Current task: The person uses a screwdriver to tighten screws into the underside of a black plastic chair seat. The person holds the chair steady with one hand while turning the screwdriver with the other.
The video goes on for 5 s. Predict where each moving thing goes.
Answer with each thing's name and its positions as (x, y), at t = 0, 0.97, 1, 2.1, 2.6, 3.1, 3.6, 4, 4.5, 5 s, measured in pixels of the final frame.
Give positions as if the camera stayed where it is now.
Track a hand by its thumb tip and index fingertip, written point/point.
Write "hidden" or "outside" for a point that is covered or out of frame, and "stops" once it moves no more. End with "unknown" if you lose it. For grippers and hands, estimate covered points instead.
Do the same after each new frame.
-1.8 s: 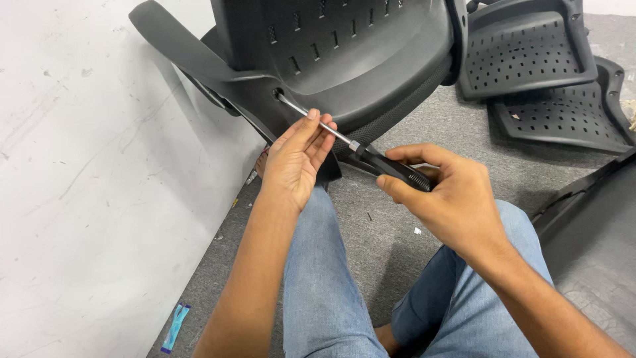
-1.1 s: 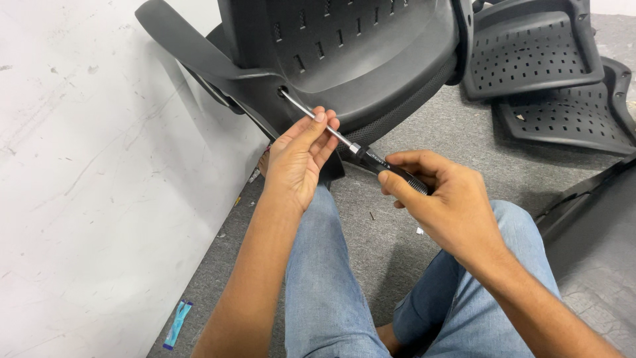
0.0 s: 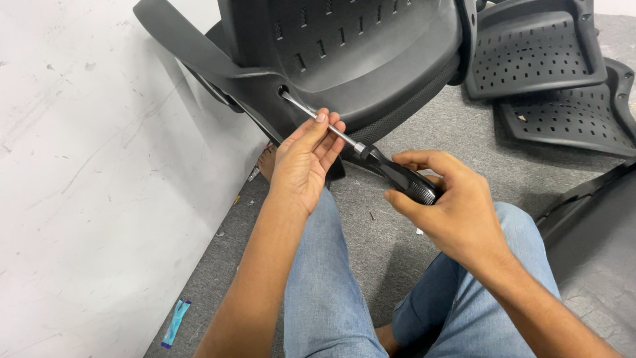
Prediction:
right hand: (387, 193)/(397, 156) (397, 179)/(407, 155) (396, 176)/(405, 156) (383, 188)/(396, 153) (388, 188)/(402, 157) (389, 184)/(398, 161) (390, 183)/(402, 157) (390, 183)/(403, 156) (386, 180)/(388, 161) (390, 174)/(395, 160)

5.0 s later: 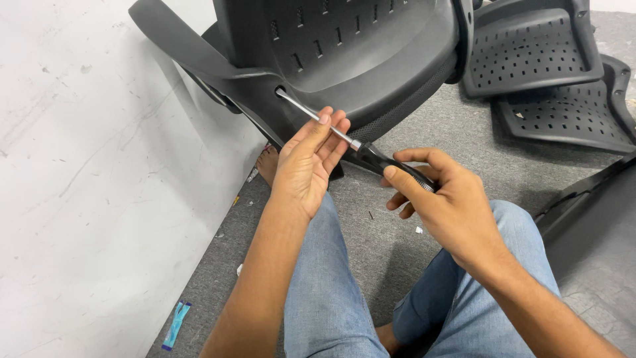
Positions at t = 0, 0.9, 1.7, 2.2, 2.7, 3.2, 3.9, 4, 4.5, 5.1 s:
black-handled screwdriver: (367, 152) (368, 155) (363, 156) (363, 160) (362, 155) (361, 156) (353, 160) (354, 160) (356, 157) (360, 158)
right hand: (388, 173)/(393, 159) (384, 191)/(396, 158) (384, 188)/(392, 169) (383, 193)/(389, 170) (376, 189)/(374, 166) (377, 192)/(376, 160) (369, 196)/(367, 171) (378, 174)/(361, 164) (378, 176)/(367, 161) (391, 166)/(374, 169)

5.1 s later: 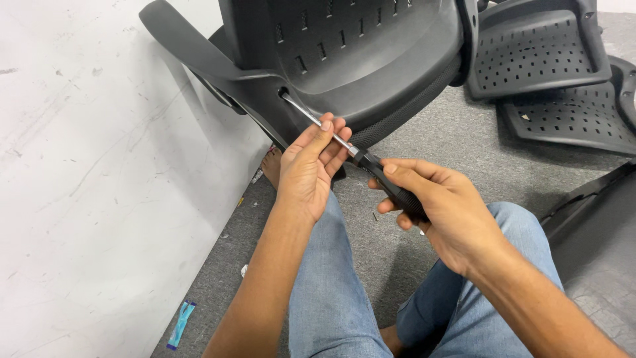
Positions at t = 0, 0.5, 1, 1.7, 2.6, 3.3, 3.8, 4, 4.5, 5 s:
black-handled screwdriver: (363, 158) (362, 157) (361, 156) (360, 161) (356, 157) (354, 157) (352, 158) (350, 156) stops
left hand: (327, 122)/(334, 117) (324, 120)/(335, 116) (322, 120)/(334, 116) (323, 123)/(334, 121) (320, 124)/(330, 120) (317, 123)/(331, 117) (314, 121)/(326, 119) stops
right hand: (394, 166)/(377, 169) (387, 168)/(375, 163) (378, 179)/(375, 160) (374, 200)/(381, 163) (367, 189)/(365, 162) (371, 198)/(363, 162) (372, 173)/(361, 159) (365, 194)/(359, 164) (380, 165)/(361, 165) (360, 185)/(358, 154)

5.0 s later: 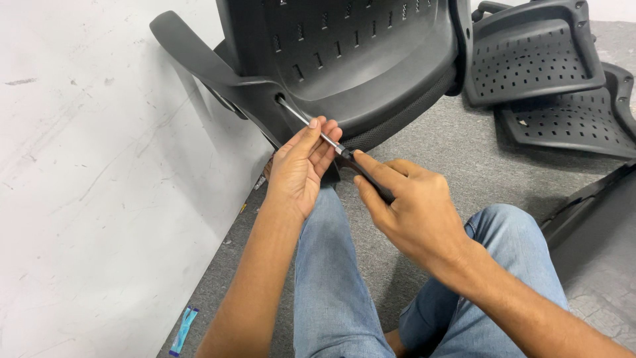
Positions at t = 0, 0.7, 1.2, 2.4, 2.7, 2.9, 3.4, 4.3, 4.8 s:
black-handled screwdriver: (347, 156) (343, 156) (343, 158) (332, 167) (328, 165) (328, 162) (323, 162) (312, 155) (407, 156)
left hand: (314, 121)/(325, 121) (310, 122)/(321, 125) (310, 123)/(320, 125) (306, 125)/(312, 131) (303, 122)/(310, 128) (300, 122)/(313, 124) (292, 121)/(305, 119) (284, 119)/(295, 116) (363, 122)/(372, 126)
right hand: (360, 184)/(358, 154) (355, 182)/(352, 155) (349, 191)/(356, 157) (343, 188)/(342, 171) (340, 181)/(338, 177) (341, 168)/(332, 192) (327, 193)/(342, 148) (324, 177)/(328, 152) (425, 176)/(417, 158)

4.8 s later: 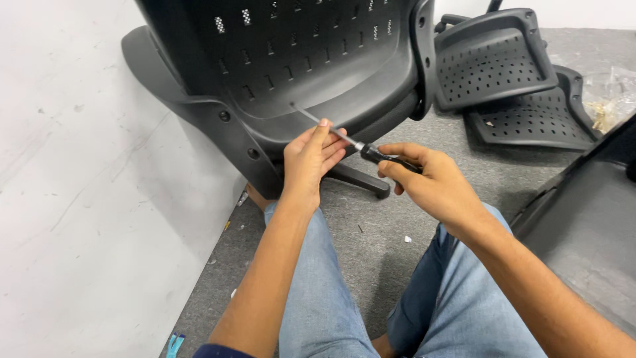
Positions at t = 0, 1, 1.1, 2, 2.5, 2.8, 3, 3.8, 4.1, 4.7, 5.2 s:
black-handled screwdriver: (368, 151) (499, 151) (500, 152) (485, 148) (489, 152) (487, 183) (484, 187) (466, 166) (467, 161) (481, 149) (485, 146)
black office chair with armrests: (288, 85) (334, 95) (335, 93) (302, 94) (300, 90) (290, 93) (284, 97) (295, 88) (298, 82) (299, 76) (301, 76)
left hand: (325, 122)/(336, 126) (384, 149)/(404, 117) (385, 147)/(404, 118) (409, 99)/(400, 118) (378, 98)/(398, 120) (378, 124)/(383, 136) (388, 136)/(385, 141) (419, 106)/(427, 113) (420, 98)/(432, 105) (440, 110)/(429, 107) (445, 108)/(431, 106)
right hand: (382, 168)/(376, 152) (505, 166)/(501, 156) (506, 166)/(501, 156) (485, 168)/(491, 148) (490, 173)/(497, 150) (489, 206)/(498, 182) (489, 211)/(485, 192) (465, 189)/(466, 171) (469, 180)/(467, 167) (479, 166)/(481, 152) (487, 172)/(496, 142)

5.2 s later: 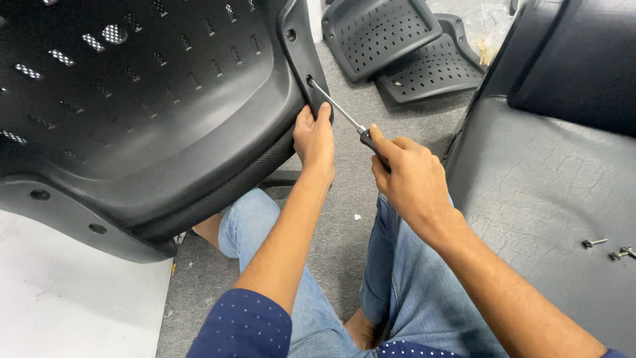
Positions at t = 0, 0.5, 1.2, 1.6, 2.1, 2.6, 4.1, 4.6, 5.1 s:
left hand: (323, 104)/(313, 103) (335, 92)/(340, 101) (333, 91)/(337, 100) (344, 96)/(344, 98) (344, 97)/(354, 109) (348, 99)/(351, 107) (345, 100)/(350, 106) (344, 100)/(349, 106) (349, 102)/(354, 111)
right hand: (375, 161)/(374, 129) (386, 138)/(374, 131) (384, 139)/(375, 143) (396, 131)/(381, 144) (373, 154)/(374, 133) (378, 155)/(383, 137) (382, 153)/(383, 138) (378, 154)/(385, 131) (383, 155)/(388, 140)

